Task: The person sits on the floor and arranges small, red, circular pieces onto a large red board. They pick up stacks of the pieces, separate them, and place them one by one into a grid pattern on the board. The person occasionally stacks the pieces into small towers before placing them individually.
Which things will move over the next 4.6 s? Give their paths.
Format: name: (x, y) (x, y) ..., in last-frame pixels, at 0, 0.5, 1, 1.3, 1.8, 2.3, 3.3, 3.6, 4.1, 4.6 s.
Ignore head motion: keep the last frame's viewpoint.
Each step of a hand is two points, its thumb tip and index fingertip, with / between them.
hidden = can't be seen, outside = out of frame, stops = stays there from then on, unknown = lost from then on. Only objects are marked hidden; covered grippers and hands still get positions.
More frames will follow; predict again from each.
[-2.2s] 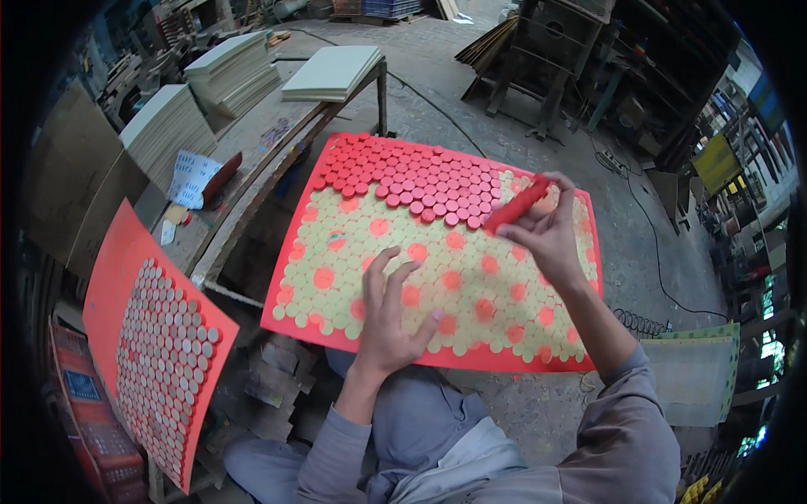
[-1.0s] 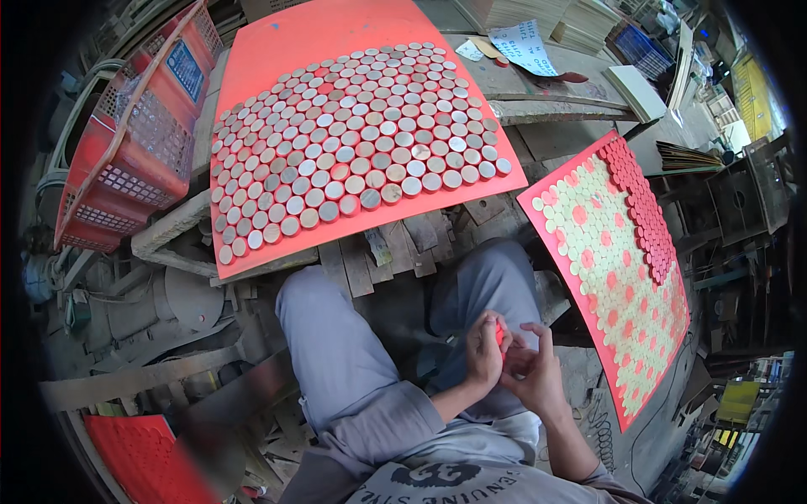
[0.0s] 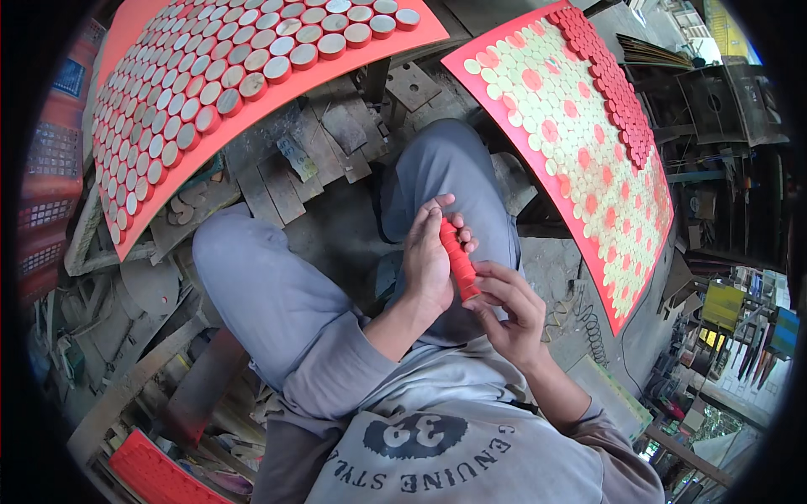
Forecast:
stack of red wooden discs: (459, 260) (467, 253) (458, 255) (457, 254) (459, 253) (481, 243) (497, 237) (504, 228) outside (129, 6)
left hand: (434, 208)/(449, 201) (441, 215)/(453, 225) (447, 211)/(450, 225) (445, 211)/(446, 224) (434, 211)/(443, 224) (434, 212)/(479, 211) (447, 213)/(487, 214) (439, 204)/(490, 207) (435, 170)/(446, 196) (451, 200)/(436, 216)
right hand: (470, 301)/(476, 283) (484, 281)/(479, 266) (481, 289)/(485, 275) (486, 290)/(502, 267) (450, 278)/(476, 263) (452, 262)/(508, 254) (464, 250)/(522, 239) (477, 244)/(543, 229) unknown

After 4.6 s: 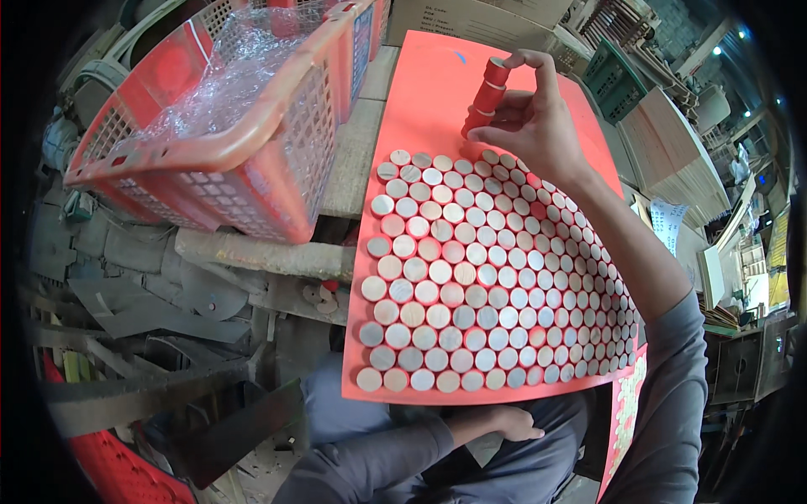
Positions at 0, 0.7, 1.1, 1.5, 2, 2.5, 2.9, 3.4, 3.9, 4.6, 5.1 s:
stack of red wooden discs: (485, 100) (476, 110) (452, 120) (452, 121) (433, 119) (425, 102) (411, 124) (404, 103) (403, 111) stops
left hand: (543, 434)/(518, 435) (539, 435)/(515, 434) (539, 438)/(514, 434) (532, 440)/(513, 430) (535, 438)/(516, 430) (534, 441)/(522, 423) (537, 437)/(518, 427) (536, 437)/(521, 423) (535, 437)/(522, 422) (530, 438)/(521, 419) (531, 436)/(525, 415)
right hand: (476, 131)/(500, 72) (471, 146)/(492, 82) (456, 152)/(469, 91) (458, 149)/(471, 93) (438, 146)/(447, 96) (426, 129)/(438, 81) (418, 149)/(423, 106) (407, 124)/(416, 87) (407, 132)/(410, 95) (399, 135)/(402, 98) (403, 134)/(409, 93)

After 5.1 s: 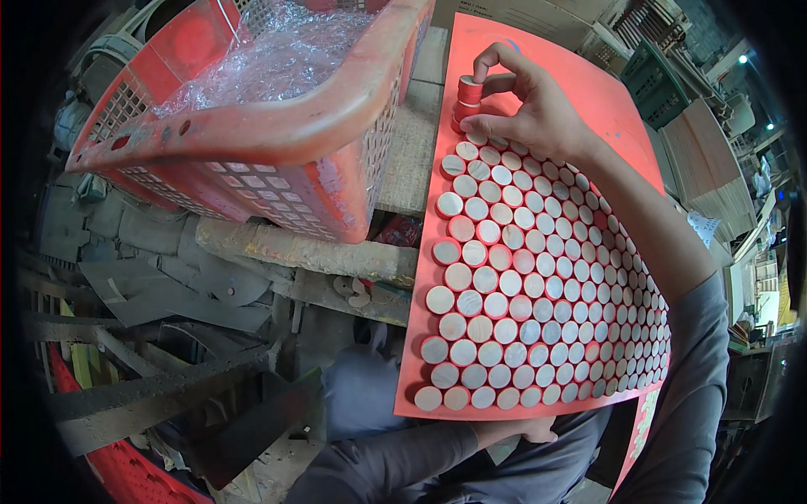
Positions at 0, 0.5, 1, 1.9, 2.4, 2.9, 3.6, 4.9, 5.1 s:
stack of red wooden discs: (467, 105) (490, 91) (487, 104) (485, 100) (504, 90) (501, 111) (475, 102) (532, 126) (544, 129)
right hand: (470, 126)/(479, 82) (488, 112)/(504, 82) (496, 121)/(506, 95) (481, 122)/(497, 87) (501, 108)/(519, 85) (507, 125)/(513, 113) (485, 111)/(480, 83) (536, 129)/(533, 121) (546, 131)/(545, 128)

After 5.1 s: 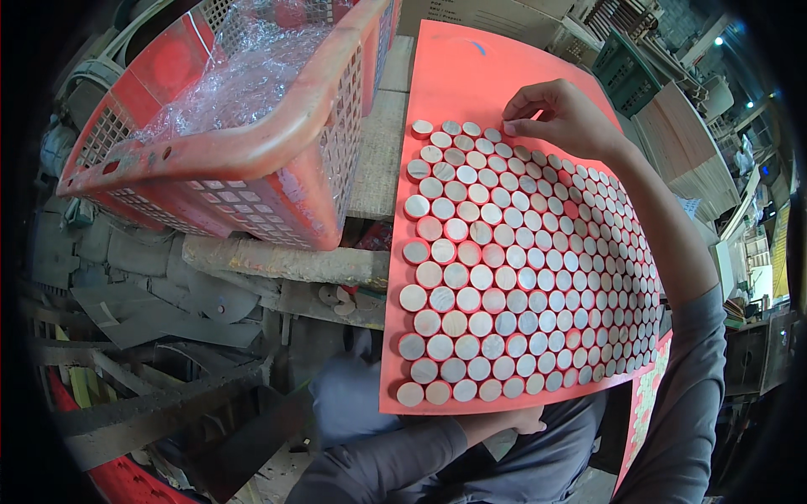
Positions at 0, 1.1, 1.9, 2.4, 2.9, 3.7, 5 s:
stack of red wooden discs: (509, 126) (463, 116) hidden hidden hidden hidden (458, 96)
right hand: (512, 128)/(511, 125) (464, 108)/(461, 115) (439, 163)/(404, 167) (441, 162)/(415, 171) (430, 132)/(401, 132) (446, 57)/(433, 74) (424, 71)/(440, 106)

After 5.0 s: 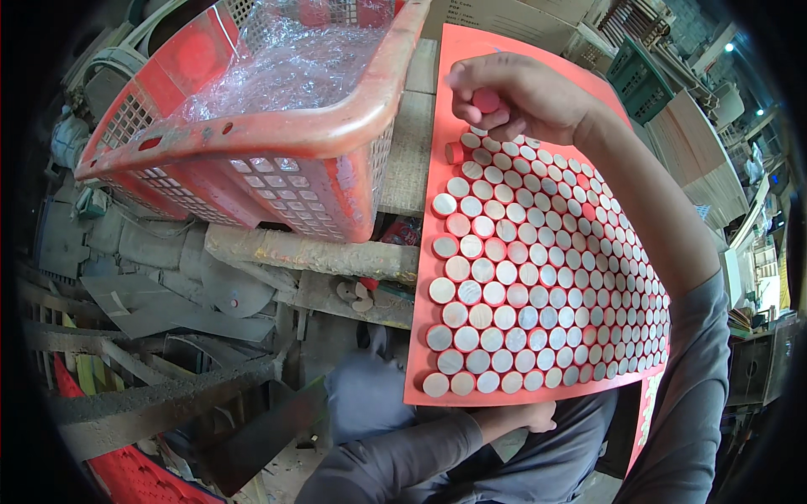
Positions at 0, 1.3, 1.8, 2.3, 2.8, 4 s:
stack of red wooden discs: (485, 101) hidden hidden (449, 164) (445, 157) (457, 180)
right hand: (454, 76)/(468, 109) (489, 110)/(474, 123) (468, 106)/(467, 112) (439, 206)/(436, 187) (431, 190)/(433, 185) (433, 210)/(440, 201)

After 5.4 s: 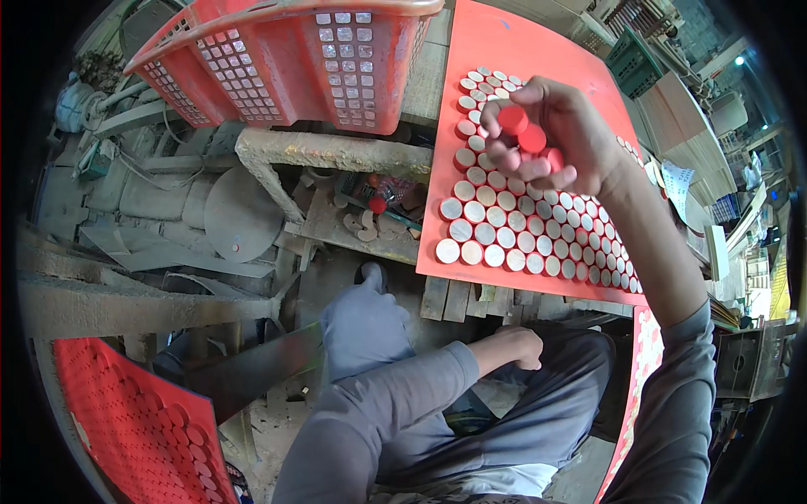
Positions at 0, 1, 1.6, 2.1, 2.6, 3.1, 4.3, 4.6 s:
stack of red wooden discs: (530, 139) (536, 193) (540, 342) (534, 376) (529, 401) (526, 400) (515, 383) (513, 379)
left hand: (535, 368)/(522, 359) (535, 366)/(523, 356) (531, 368)/(525, 362) (532, 369)/(513, 358) (526, 356)/(511, 347) (472, 399)/(461, 396) (462, 66)/(455, 55) (619, 230)/(614, 174)
right hand: (507, 96)/(496, 139) (513, 170)/(513, 206) (498, 376)/(487, 348) (463, 250)/(467, 244) (531, 405)/(505, 397) (528, 386)/(510, 389) (515, 364)/(503, 369) (517, 359)/(504, 363)

